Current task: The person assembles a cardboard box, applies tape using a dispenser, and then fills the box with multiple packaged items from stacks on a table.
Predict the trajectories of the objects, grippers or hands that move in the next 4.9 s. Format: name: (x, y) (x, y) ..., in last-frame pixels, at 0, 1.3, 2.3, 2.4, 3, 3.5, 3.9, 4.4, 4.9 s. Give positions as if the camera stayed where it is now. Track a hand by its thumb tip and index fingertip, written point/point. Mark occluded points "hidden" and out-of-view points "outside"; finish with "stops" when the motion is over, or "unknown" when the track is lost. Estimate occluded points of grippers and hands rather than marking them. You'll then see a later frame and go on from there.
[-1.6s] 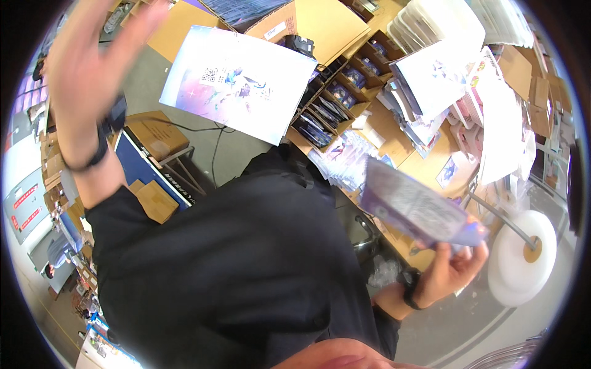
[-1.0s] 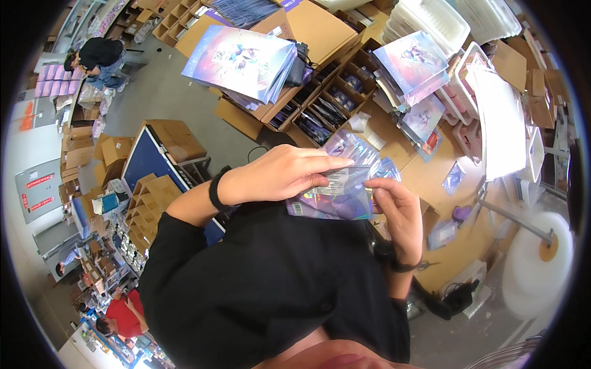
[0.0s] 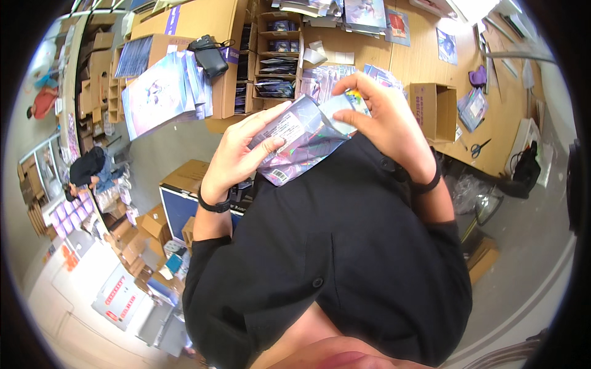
purple foil pouch: (300, 140) (239, 119) (138, 38) (138, 38) hidden hidden hidden hidden hidden
left hand: (282, 143)/(286, 105) (235, 134)/(217, 101) (140, 75)/(153, 65) (143, 76)/(156, 66) (140, 78)/(148, 66) (141, 77)/(149, 64) (104, 101)/(103, 84) (113, 195)/(98, 192) (379, 120)/(372, 101)
right hand: (339, 111)/(339, 91) (261, 127)/(238, 75) (138, 21)/(134, 18) (140, 18)/(136, 16) (154, 50)/(149, 48) (165, 41)/(163, 45) (164, 29)/(157, 34) (511, 134)/(506, 112) (423, 135)/(425, 119)

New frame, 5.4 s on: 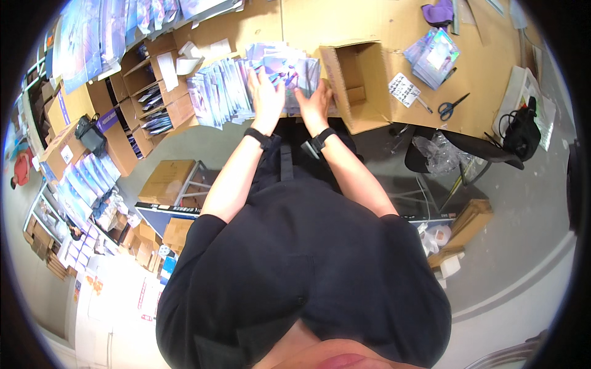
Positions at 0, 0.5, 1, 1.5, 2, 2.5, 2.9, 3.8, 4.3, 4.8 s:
thick stack of holographic packets: (290, 76) (283, 67) (294, 70) (281, 115) (297, 110) (293, 129) (298, 137) (303, 134) stops
left hand: (280, 83)/(260, 68) (280, 87)/(269, 70) (280, 88)/(265, 69) (288, 115)/(269, 89) (293, 108)/(279, 84) (279, 134)/(275, 114) (281, 144)/(282, 124) (284, 143)/(277, 121) (290, 139)/(276, 118) (290, 142)/(272, 121)
right hand: (295, 90)/(322, 79) (284, 80)/(294, 70) (292, 83)/(304, 67) (295, 114)/(300, 104) (297, 109)/(305, 91) (296, 139)/(303, 118) (308, 142)/(312, 138) (330, 136)/(331, 126) (329, 139)/(336, 127) (326, 141)/(335, 128)

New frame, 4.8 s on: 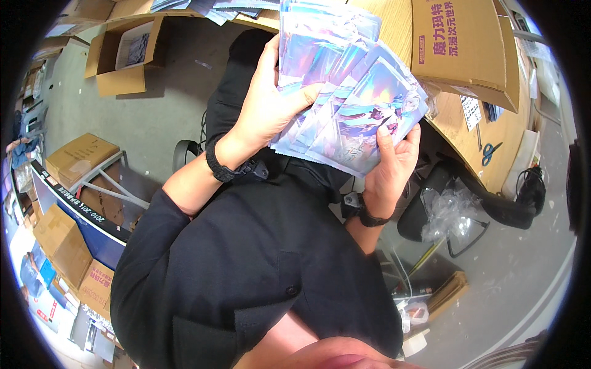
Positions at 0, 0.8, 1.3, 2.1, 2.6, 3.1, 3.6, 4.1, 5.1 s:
thick stack of holographic packets: (346, 94) (347, 91) (347, 88) (348, 85) (349, 81) (348, 80) stops
left hand: (324, 84)/(299, 34) (310, 71)/(295, 33) (321, 75)/(300, 30) (314, 62)/(304, 28) (316, 71)/(296, 29) (296, 60)/(319, 53) (299, 60)/(307, 47) (311, 66)/(296, 35) (307, 66)/(290, 32)
right hand: (380, 127)/(399, 110) (384, 127)/(404, 110) (387, 125)/(403, 106) (384, 126)/(410, 105) (395, 124)/(416, 111) (386, 121)/(412, 107) (387, 120)/(412, 106) (381, 125)/(405, 106) (389, 121)/(415, 102)

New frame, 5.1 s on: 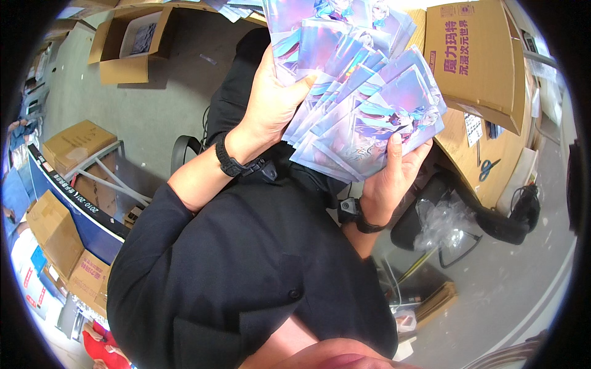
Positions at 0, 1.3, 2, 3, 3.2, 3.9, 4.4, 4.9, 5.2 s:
thick stack of holographic packets: (356, 92) (347, 95) (346, 95) (345, 90) (341, 91) (346, 93) (352, 98) (338, 92) (339, 90)
left hand: (321, 73)/(305, 36) (316, 85)/(311, 57) (310, 81)/(303, 51) (319, 82)/(305, 49) (306, 77)/(302, 51) (312, 86)/(303, 55) (321, 105)/(309, 64) (314, 98)/(287, 52) (316, 94)/(297, 53)
right hand: (396, 134)/(421, 117) (377, 132)/(388, 112) (378, 143)/(384, 121) (383, 147)/(386, 126) (380, 147)/(384, 126) (384, 150)/(390, 124) (386, 161)/(392, 127) (384, 150)/(388, 122) (379, 146)/(386, 119)

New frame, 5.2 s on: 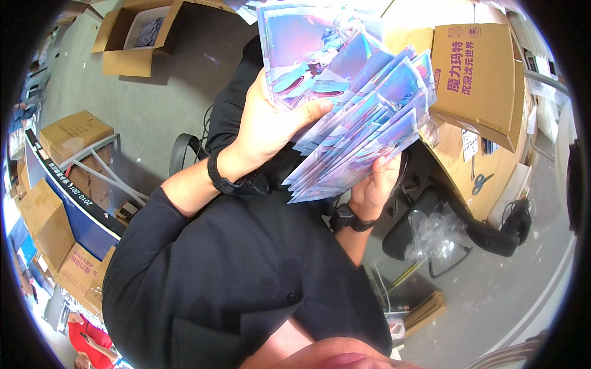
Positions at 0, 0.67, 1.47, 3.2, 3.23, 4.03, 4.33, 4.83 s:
thick stack of holographic packets: (347, 101) (351, 102) (369, 108) (397, 27) (398, 29) (392, 57) (478, 122) (524, 104)
small open cardboard box with purple print: (477, 81) (477, 81) (477, 81) (477, 81) (477, 81) (477, 81) (477, 81) (476, 63)
left hand: (328, 104)/(312, 62) (323, 93)/(307, 53) (330, 111)/(329, 67) (383, 50)/(393, 14) (385, 51)/(394, 15) (382, 74)/(406, 32) (430, 98)/(470, 22) (472, 120)/(501, 124)
right hand: (381, 157)/(388, 131) (388, 157)/(398, 131) (387, 153)/(403, 131) (388, 55)/(433, 35) (390, 56)/(434, 36) (415, 75)/(434, 41) (469, 146)/(512, 141) (514, 119)/(537, 98)

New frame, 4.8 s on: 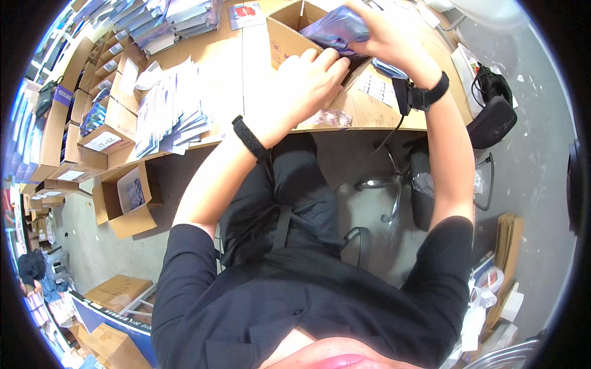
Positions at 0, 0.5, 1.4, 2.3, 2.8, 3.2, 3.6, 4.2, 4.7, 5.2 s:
thick stack of holographic packets: (336, 30) (325, 63) (316, 51) (335, 59) (334, 59) (320, 57) (315, 60) (326, 52) stops
small open cardboard box with purple print: (312, 46) (319, 68) (323, 77) (330, 80) (330, 79) (326, 78) (321, 85) (313, 62) stops
small stack of packets with white note: (390, 69) (390, 69) (390, 69) (390, 69) (390, 69) (390, 69) (390, 69) (390, 69) (391, 60) (381, 57)
left hand: (329, 85)/(344, 61) (312, 67)/(316, 65) (315, 81)/(319, 39) (312, 89)/(306, 42) (309, 94)/(303, 50) (305, 103)/(300, 56) (319, 103)/(307, 50) (300, 103)/(286, 55) (275, 146)/(267, 110) (268, 153)/(268, 129)
right hand: (344, 47)/(336, 13) (331, 70)/(300, 55) (303, 65)/(301, 53) (320, 48)/(319, 22) (324, 62)/(316, 20) (327, 62)/(315, 34) (326, 66)/(314, 44) (382, 26)/(376, 19) (390, 49)/(392, 53) (380, 47)/(382, 51)

